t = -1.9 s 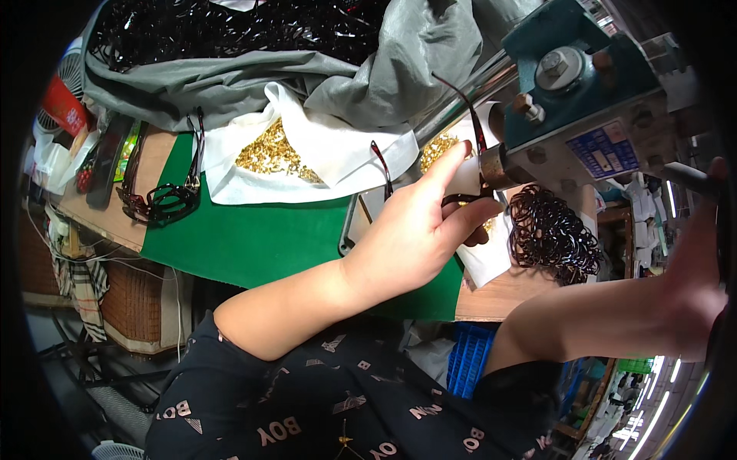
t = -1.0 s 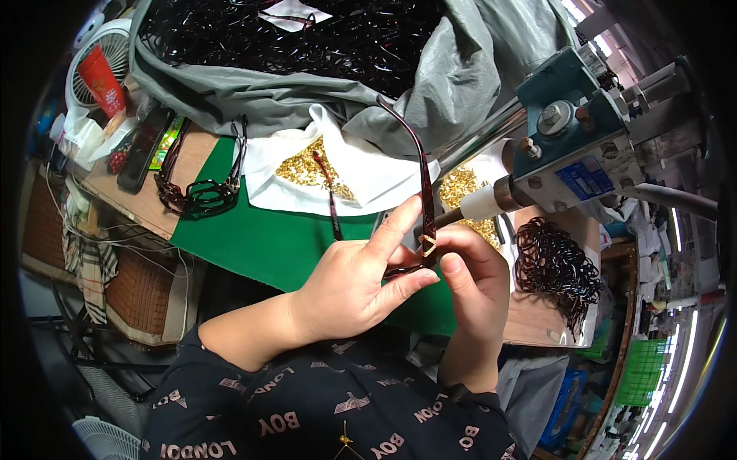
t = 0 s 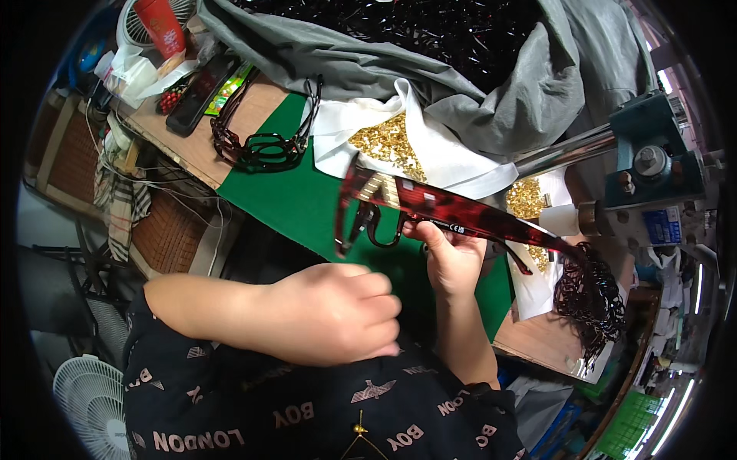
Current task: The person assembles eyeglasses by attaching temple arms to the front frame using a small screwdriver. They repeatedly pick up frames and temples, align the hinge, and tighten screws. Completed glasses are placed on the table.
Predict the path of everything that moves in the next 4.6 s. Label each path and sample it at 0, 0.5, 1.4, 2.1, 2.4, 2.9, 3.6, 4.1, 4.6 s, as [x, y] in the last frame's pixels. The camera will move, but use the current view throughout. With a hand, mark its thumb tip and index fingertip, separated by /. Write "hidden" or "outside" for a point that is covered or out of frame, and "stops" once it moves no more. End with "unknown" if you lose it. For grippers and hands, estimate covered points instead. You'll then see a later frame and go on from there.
red tortoiseshell eyeglass frame: [409, 213] [436, 227] [377, 297] [360, 250] [365, 279] [365, 299] [347, 255] [332, 241] [359, 268]
left hand: [383, 341]/[364, 318] [375, 295]/[370, 206] [356, 296]/[360, 214] [357, 291]/[345, 214] [357, 289]/[347, 214] [363, 300]/[356, 237] [355, 295]/[342, 229] [346, 308]/[333, 219] [348, 268]/[355, 260]
right hand: [419, 229]/[428, 214] [399, 247]/[400, 211] [380, 249]/[384, 229] [377, 247]/[381, 228] [375, 242]/[372, 222] [376, 242]/[369, 220] [373, 247]/[366, 224] [372, 245]/[364, 226] [362, 248]/[362, 246]

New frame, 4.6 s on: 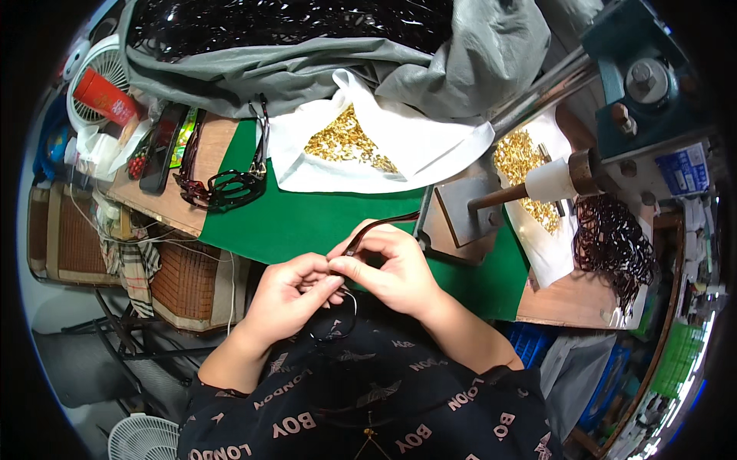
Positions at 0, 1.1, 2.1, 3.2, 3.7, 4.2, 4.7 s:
red tortoiseshell eyeglass frame: [346, 282] [373, 304] [381, 327] [361, 334] [362, 323] [387, 319] [318, 284]
left hand: [336, 283]/[342, 273] [330, 281]/[333, 264] [335, 280]/[340, 282] [339, 282]/[340, 290] [334, 279]/[349, 287] [335, 275]/[354, 283] [240, 243]/[297, 228]
right hand: [341, 262]/[342, 259] [353, 235]/[344, 229] [347, 238]/[344, 230] [342, 241]/[343, 234] [339, 235]/[341, 232] [342, 233]/[338, 232] [368, 213]/[377, 212]

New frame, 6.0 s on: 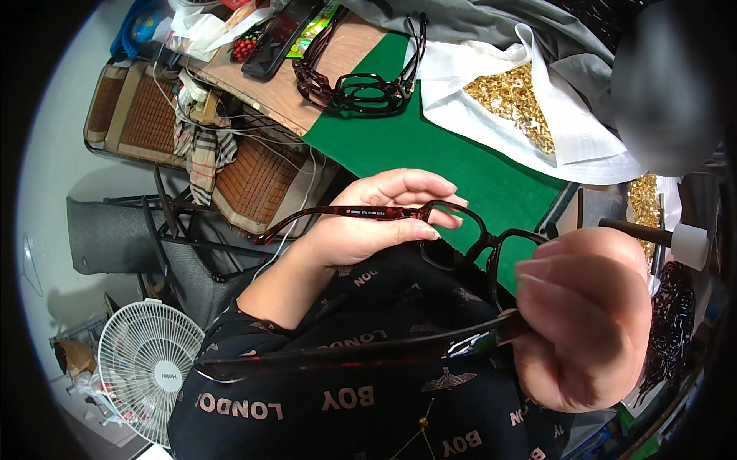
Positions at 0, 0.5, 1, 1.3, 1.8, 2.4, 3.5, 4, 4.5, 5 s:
red tortoiseshell eyeglass frame: [466, 253] [483, 233] [475, 258] [414, 222] [477, 206] [306, 183] [490, 368] [468, 287] [461, 279] [491, 293]
teal and red mini electric screwdriver: hidden hidden hidden hidden [182, 85] hidden [450, 171] [565, 253] [566, 285] [552, 283]
left hand: [429, 234]/[449, 190] [425, 216]/[439, 174] [443, 241]/[459, 171] [396, 182]/[408, 162] [192, 100]/[189, 105] [111, 131]/[126, 122] [513, 306]/[523, 292] [488, 227]/[497, 218] [487, 215]/[499, 206] [501, 232]/[513, 223]
right hand: [534, 324]/[528, 289] [543, 276]/[559, 236] [518, 182]/[521, 168] [431, 173]/[426, 158] [507, 133]/[502, 133] [305, 104]/[302, 142] [543, 312]/[556, 278] [601, 293]/[616, 278] [597, 302]/[608, 289] [587, 300]/[600, 273]

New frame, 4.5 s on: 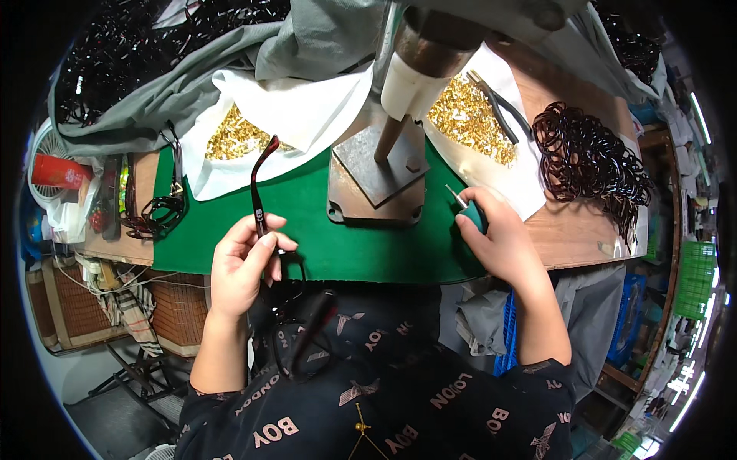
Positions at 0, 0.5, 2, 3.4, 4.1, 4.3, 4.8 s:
red tortoiseshell eyeglass frame: [290, 299] [330, 292] [342, 287] [345, 293] [283, 273] [224, 271] [216, 264]
teal and red mini electric screwdriver: [471, 216] [458, 225] [482, 256] [387, 299] [442, 252] [485, 210] [492, 191]
left hand: [272, 237]/[280, 222] [299, 239]/[309, 223] [317, 244]/[329, 232] [316, 250]/[325, 231] [254, 213]/[272, 205] [244, 216]/[278, 210] [253, 228]/[285, 239]
right hand: [461, 219]/[465, 199] [446, 226]/[439, 194] [444, 255]/[435, 227] [333, 267]/[319, 256] [378, 257]/[374, 230] [435, 220]/[441, 184] [460, 197]/[478, 165]

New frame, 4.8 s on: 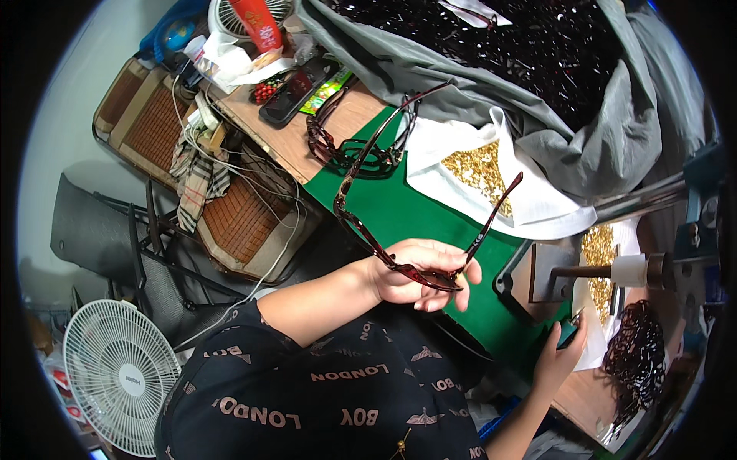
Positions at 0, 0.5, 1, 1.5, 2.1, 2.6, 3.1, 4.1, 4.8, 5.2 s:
red tortoiseshell eyeglass frame: [397, 247] [349, 237] [343, 212] [359, 196] [354, 164] stops
red tortoiseshell eyeglass frame: hidden hidden hidden hidden hidden hidden hidden [377, 158] [422, 211] [438, 220]
teal and red mini electric screwdriver: [567, 333] [574, 338] [566, 341] [508, 311] [247, 128] [192, 115] hidden hidden hidden hidden
left hand: [461, 253]/[473, 279] [399, 221]/[401, 246] [391, 199]/[407, 214] [371, 219]/[375, 222] [250, 145]/[256, 144] [198, 115]/[202, 122] [179, 101]/[180, 100] [413, 30]/[430, 14] [419, 268]/[429, 183] [439, 269]/[461, 208]
right hand: [559, 327]/[583, 313] [566, 335]/[589, 320] [558, 337]/[583, 315] [501, 318]/[526, 279] [454, 253]/[476, 207] [481, 290]/[502, 255] [440, 253]/[448, 223] [535, 312]/[535, 303] [505, 194]/[512, 190] [512, 199]/[516, 190]

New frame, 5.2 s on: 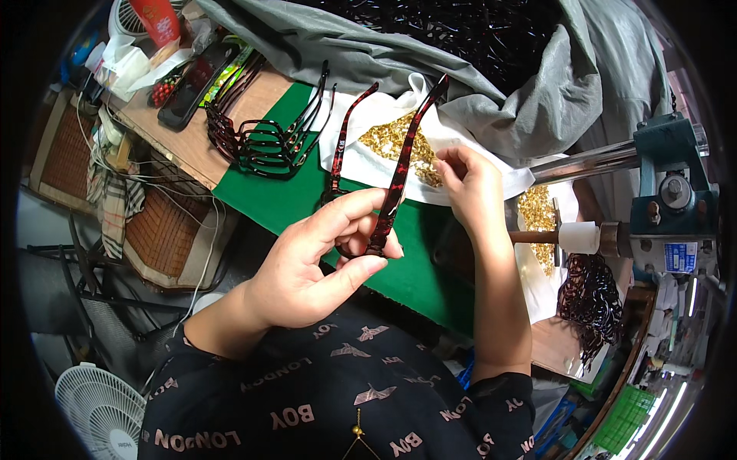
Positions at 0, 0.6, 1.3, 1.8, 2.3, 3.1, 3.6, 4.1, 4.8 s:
red tortoiseshell eyeglass frame: [363, 213] [382, 215] [474, 239] [561, 235] [576, 233] [376, 226] [372, 213] [444, 258] [458, 262]
small gold V-shaped ornament: [436, 162] [443, 233] [533, 247] [577, 254] hidden hidden hidden hidden hidden
left hand: [374, 266]/[388, 195] [410, 256]/[425, 199] [484, 268]/[502, 225] [592, 272]/[600, 215] [595, 257]/[601, 233] [341, 164]/[357, 149] [404, 265]/[429, 235] [459, 307]/[493, 245] [468, 320]/[506, 259]
right hand: [438, 167]/[442, 157] [453, 231]/[449, 218] [462, 298]/[477, 271] [558, 273]/[550, 267] unknown

